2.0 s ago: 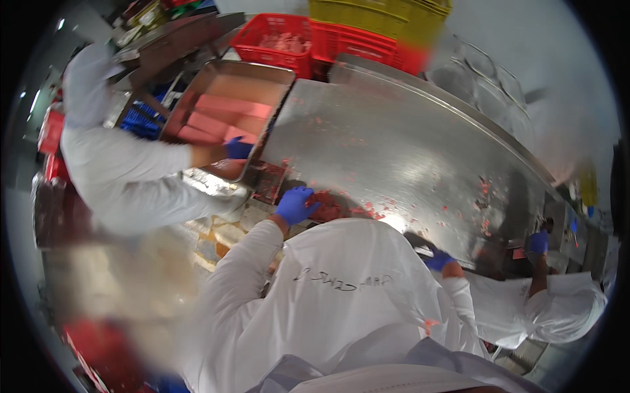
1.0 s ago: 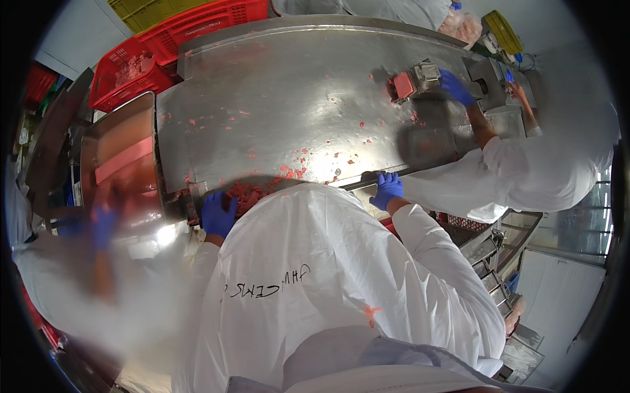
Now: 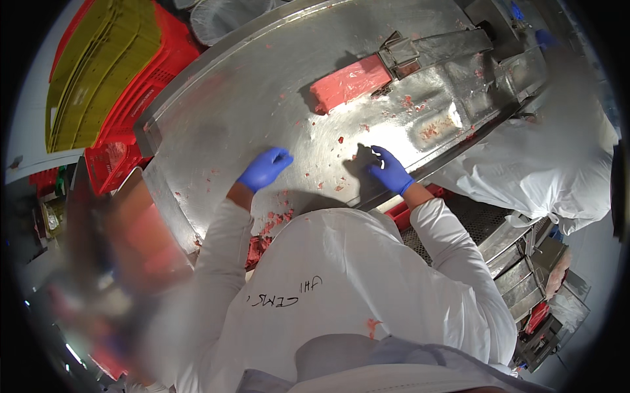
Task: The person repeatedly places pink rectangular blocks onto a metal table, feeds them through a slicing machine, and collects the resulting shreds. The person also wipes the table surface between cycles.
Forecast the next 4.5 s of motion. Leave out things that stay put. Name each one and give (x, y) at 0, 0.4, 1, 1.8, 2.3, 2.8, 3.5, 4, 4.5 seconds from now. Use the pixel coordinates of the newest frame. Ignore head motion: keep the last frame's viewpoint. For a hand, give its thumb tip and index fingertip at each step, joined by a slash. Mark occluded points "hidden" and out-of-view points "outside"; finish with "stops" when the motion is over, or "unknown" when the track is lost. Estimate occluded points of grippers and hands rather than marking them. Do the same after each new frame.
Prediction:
long pink meat block: (351, 83) (351, 79) (359, 84) (305, 136) (239, 190) (237, 196) (168, 259) (156, 253) (156, 253)
clear plastic sleeve: (351, 83) (354, 73) (357, 73) (292, 126) (217, 199) (218, 217) (182, 288) (105, 238) (166, 245)
left hand: (289, 160)/(286, 156) (328, 77)/(322, 80) (352, 94)/(349, 99) (236, 198)/(246, 182) (231, 214)/(208, 193) (244, 219)/(216, 192) (191, 247)/(184, 235) (170, 206)/(166, 190) (262, 226)/(249, 209)
right hand: (369, 168)/(371, 147) (359, 107)/(352, 105) (357, 99)/(345, 98) (266, 204)/(261, 196) (307, 140)/(309, 134) (330, 170)/(325, 168) (255, 260)/(232, 239) unknown

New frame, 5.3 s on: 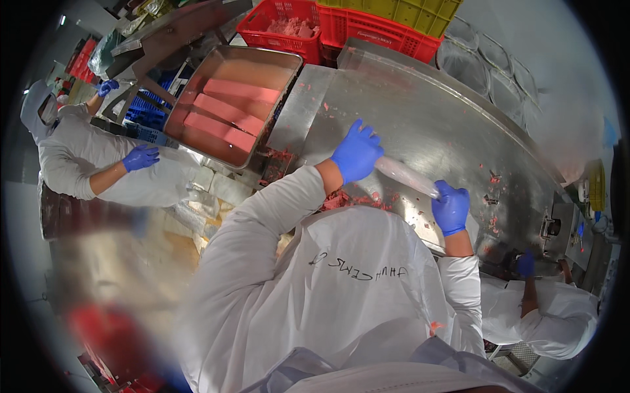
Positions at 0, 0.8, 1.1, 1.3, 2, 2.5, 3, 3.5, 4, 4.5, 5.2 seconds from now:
clear plastic sleeve: (399, 172) (391, 177) (413, 187) (403, 182) (403, 198) (597, 239) hidden hidden hidden hidden hidden
long pink meat block: hidden (501, 188) (501, 188) (501, 188) (501, 188) (501, 188) (501, 188) (501, 188) (503, 188) (498, 180) (424, 150)
clear plastic sleeve: hidden hidden hidden hidden hidden hidden (502, 183) (502, 183) (504, 188) (499, 179) (428, 151)
left hand: (376, 161)/(377, 157) (383, 171)/(386, 172) (403, 176)/(398, 167) (409, 166)/(408, 174) (395, 190)/(401, 174) (395, 184)/(398, 178) (396, 188)/(397, 188) (446, 164)/(444, 161) (471, 181)/(469, 180) (458, 183)/(458, 185) (352, 167)/(364, 134)
right hand: (437, 199)/(437, 187) (435, 201)/(435, 193) (440, 183)/(419, 161) (411, 198)/(416, 161) (402, 219)/(398, 201) (558, 196)/(577, 192) (425, 240)/(426, 233) (462, 207)/(457, 201) (470, 190)/(465, 186) (459, 192)/(455, 184) (457, 175)/(464, 173)

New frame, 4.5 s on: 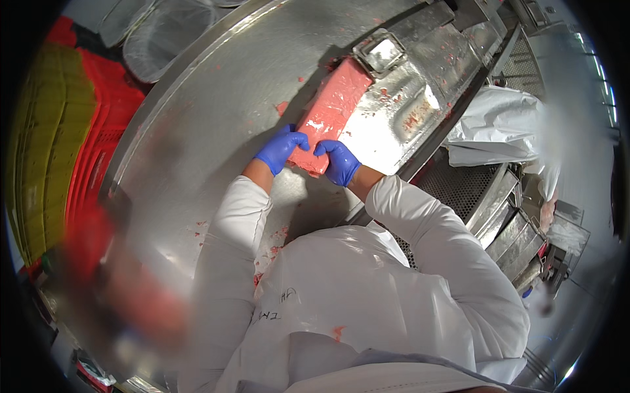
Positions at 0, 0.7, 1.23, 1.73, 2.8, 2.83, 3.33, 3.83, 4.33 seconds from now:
long pink meat block: (332, 113) (239, 229) (236, 257) (238, 254) (246, 234) (247, 233) (241, 227) (225, 246) (183, 304)
clear plastic sleeve: (332, 113) (237, 234) (237, 268) (238, 276) (260, 257) (260, 255) (262, 238) (227, 269) (192, 324)
left hand: (303, 146)/(306, 138) (236, 261)/(203, 239) (243, 258)/(208, 244) (236, 253)/(209, 239) (236, 261)/(207, 248) (237, 261)/(208, 248) (233, 258)/(204, 246) (229, 263)/(200, 253) (209, 265)/(205, 268)
right hand: (314, 154)/(302, 147) (291, 140)/(295, 118) (325, 197)/(324, 170) (326, 112)/(325, 113) (359, 156)/(355, 158) (356, 158)/(353, 161) (379, 120)/(381, 111) (317, 186)/(310, 184) (260, 243)/(247, 231)

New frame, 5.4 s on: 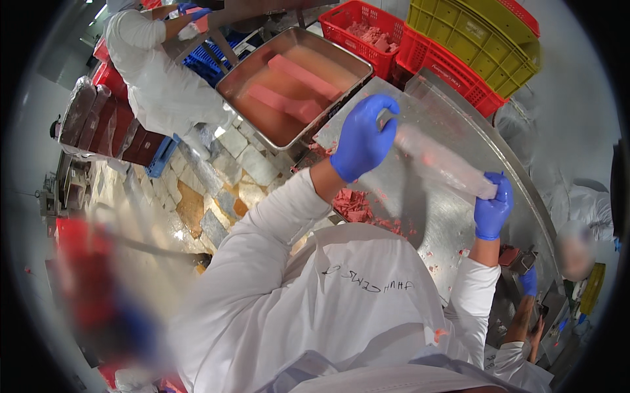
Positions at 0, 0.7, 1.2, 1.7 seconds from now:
clear plastic sleeve: (441, 160) (442, 218) (419, 226) (425, 234)
left hand: (407, 133)/(403, 110) (425, 231)/(435, 236) (410, 222)/(402, 237) (438, 223)/(425, 236)
right hand: (482, 183)/(485, 176) (470, 232)/(473, 228) (462, 240)/(469, 232) (419, 251)/(431, 217)

